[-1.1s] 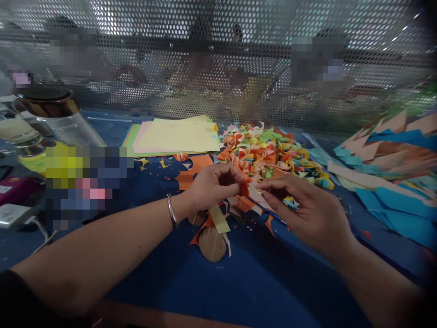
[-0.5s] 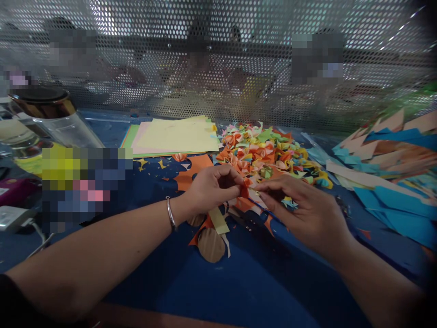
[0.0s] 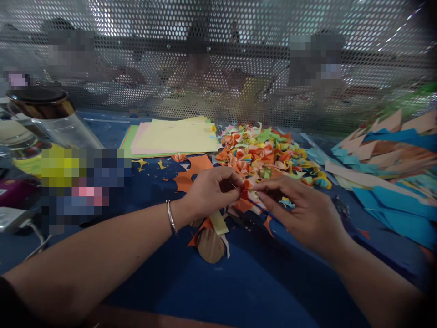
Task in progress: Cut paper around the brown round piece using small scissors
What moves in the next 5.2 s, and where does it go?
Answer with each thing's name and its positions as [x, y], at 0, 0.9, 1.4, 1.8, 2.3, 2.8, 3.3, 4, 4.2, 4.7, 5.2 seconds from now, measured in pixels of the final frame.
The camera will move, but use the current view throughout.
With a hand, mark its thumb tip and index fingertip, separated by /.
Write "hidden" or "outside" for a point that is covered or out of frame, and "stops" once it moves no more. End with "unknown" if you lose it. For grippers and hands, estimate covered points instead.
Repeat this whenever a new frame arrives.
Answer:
small folded orange paper piece: [246, 187] [248, 187] [250, 189] [250, 190] [251, 190] [243, 183] [231, 172] [246, 188] [247, 189] [247, 191] [248, 196]
left hand: [237, 196]/[240, 191] [240, 190]/[241, 190] [240, 193]/[242, 193] [240, 195]/[243, 196] [241, 195]/[245, 198] [238, 185]/[235, 184] [227, 174]/[226, 173] [241, 190]/[241, 187] [240, 193]/[240, 190] [243, 198]/[240, 191] [242, 200]/[240, 196]
right hand: [259, 194]/[254, 192] [253, 191]/[253, 193] [252, 192]/[255, 197] [251, 193]/[254, 200] [251, 194]/[255, 200] [253, 188]/[256, 194] [250, 196]/[249, 200] [256, 190]/[255, 188] [255, 189]/[255, 189] [254, 191]/[254, 189] [254, 193]/[253, 192]

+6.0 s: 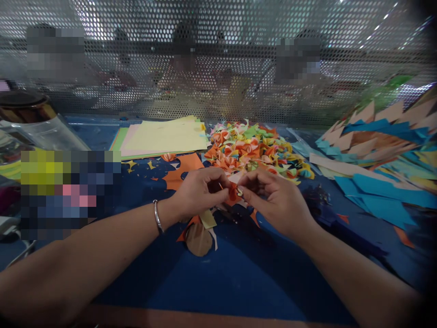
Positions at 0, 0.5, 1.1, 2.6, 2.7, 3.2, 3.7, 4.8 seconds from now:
small folded orange paper piece: [234, 191] [228, 184] hidden hidden hidden hidden hidden hidden
pale pink paper with scalloped cut edges: [233, 185] [233, 185] [233, 185] [233, 185] [233, 185] [234, 189] [222, 165] hidden
left hand: [226, 195]/[226, 194] [222, 186]/[222, 185] [220, 177]/[231, 170] [212, 187]/[210, 183] [212, 187]/[211, 183] [219, 189]/[214, 192] [201, 160]/[199, 156] unknown
right hand: [238, 189]/[240, 189] [239, 183]/[242, 181] [232, 191]/[234, 196] [239, 194]/[243, 199] [240, 195]/[244, 199] [242, 198]/[248, 200] [240, 195]/[246, 197] [231, 209]/[239, 213]

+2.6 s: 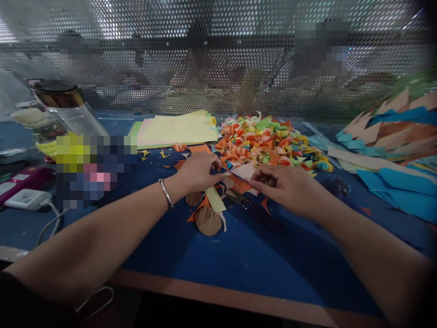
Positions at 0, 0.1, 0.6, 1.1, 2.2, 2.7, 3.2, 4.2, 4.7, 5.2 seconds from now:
pale pink paper with scalloped cut edges: [243, 171] [243, 171] [244, 172] [233, 147] hidden [206, 128] [200, 124] [223, 136] [227, 140] [224, 141]
large brown cardboard disc: [208, 220] [208, 220] [208, 220] [208, 220] [208, 220] [208, 220] [208, 220] [208, 222] [215, 226] [215, 229]
left hand: [221, 176]/[219, 172] [221, 176]/[220, 172] [228, 177]/[224, 180] [212, 147]/[210, 142] unknown
right hand: [249, 181]/[253, 187] [250, 183]/[254, 188] [251, 186]/[258, 188] [250, 183]/[256, 186] [240, 195]/[248, 199] [260, 172]/[264, 177] [257, 174]/[261, 177] [193, 233]/[193, 210] [207, 234]/[203, 219] [195, 209]/[196, 202]

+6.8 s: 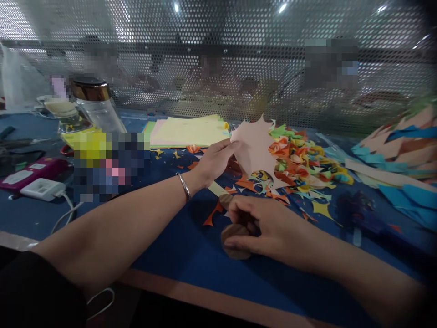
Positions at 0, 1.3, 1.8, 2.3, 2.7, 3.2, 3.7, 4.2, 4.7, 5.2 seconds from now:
pale pink paper with scalloped cut edges: [255, 149] [243, 174] [241, 171] [242, 171] [241, 171] [240, 173] [240, 173] [240, 173] [240, 174] [242, 178]
large brown cardboard disc: [237, 241] [263, 168] [259, 160] [258, 160] [257, 161] [257, 163] stops
left hand: [242, 143]/[245, 150] [272, 171]/[249, 176] [261, 159]/[252, 165] [261, 161]/[252, 166] [262, 162]/[257, 164] [263, 162]/[247, 170] [264, 161]/[237, 174] [263, 163]/[245, 174] [265, 163]/[252, 171] [270, 166]/[259, 167]
right hand: [225, 238]/[236, 229] [261, 161]/[274, 168] [257, 170]/[266, 155] [255, 172]/[264, 155] [256, 171]/[264, 155] [269, 158]/[270, 154] [271, 157]/[271, 157] [271, 158]/[271, 158] [269, 158]/[270, 156] [262, 162]/[267, 163]

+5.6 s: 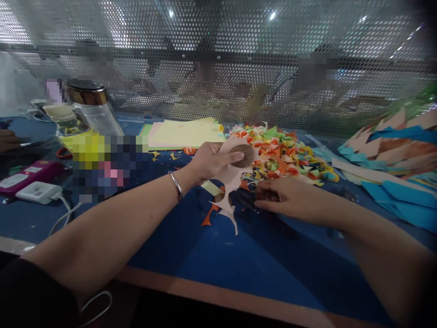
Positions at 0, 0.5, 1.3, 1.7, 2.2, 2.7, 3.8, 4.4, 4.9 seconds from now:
pale pink paper with scalloped cut edges: [232, 171] [232, 167] [238, 167] [242, 172] [244, 168] [245, 168] [247, 174] [245, 174] [243, 173]
large brown cardboard disc: [241, 156] [239, 151] [248, 150] [256, 155] [254, 146] [251, 146] [255, 151] stops
small dark scissors: [263, 213] [258, 205] [267, 177] [262, 185] [267, 181] [272, 166] [273, 157] stops
left hand: [248, 155]/[242, 157] [245, 150]/[240, 151] [254, 146]/[249, 148] [263, 152]/[257, 154] [257, 142]/[255, 144] [255, 142]/[251, 146] [259, 148]/[254, 152] [261, 148]/[256, 152] [260, 148]/[257, 150]
right hand: [255, 203]/[264, 205] [261, 208]/[267, 206] [258, 169]/[266, 177] [254, 176]/[269, 181] [254, 163]/[261, 178] [268, 146]/[274, 177] [269, 146]/[280, 175] [270, 148]/[282, 176] [271, 149]/[274, 173]

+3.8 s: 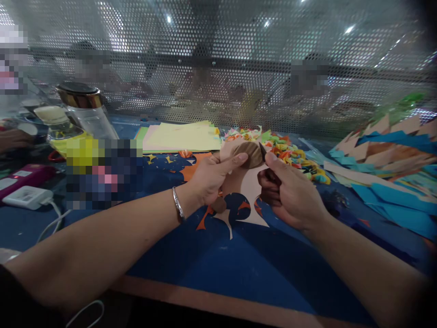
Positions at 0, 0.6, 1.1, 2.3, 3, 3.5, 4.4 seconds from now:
pale pink paper with scalloped cut edges: [241, 178] [239, 178] [237, 177] [232, 179] [232, 180] [231, 185] [224, 181]
large brown cardboard disc: [249, 155] [248, 156] [248, 157] [245, 159] [245, 160] [247, 169] [242, 166]
left hand: [252, 152]/[248, 156] [254, 153]/[250, 156] [253, 153]/[250, 154] [251, 157]/[249, 156] [252, 159]/[251, 158] [255, 169]/[252, 166] [249, 168]/[242, 166]
right hand: [262, 150]/[273, 179] [263, 152]/[275, 180] [264, 153]/[267, 177] [261, 155]/[263, 178] [262, 154]/[265, 177] [254, 162]/[259, 172] [259, 160]/[261, 180]

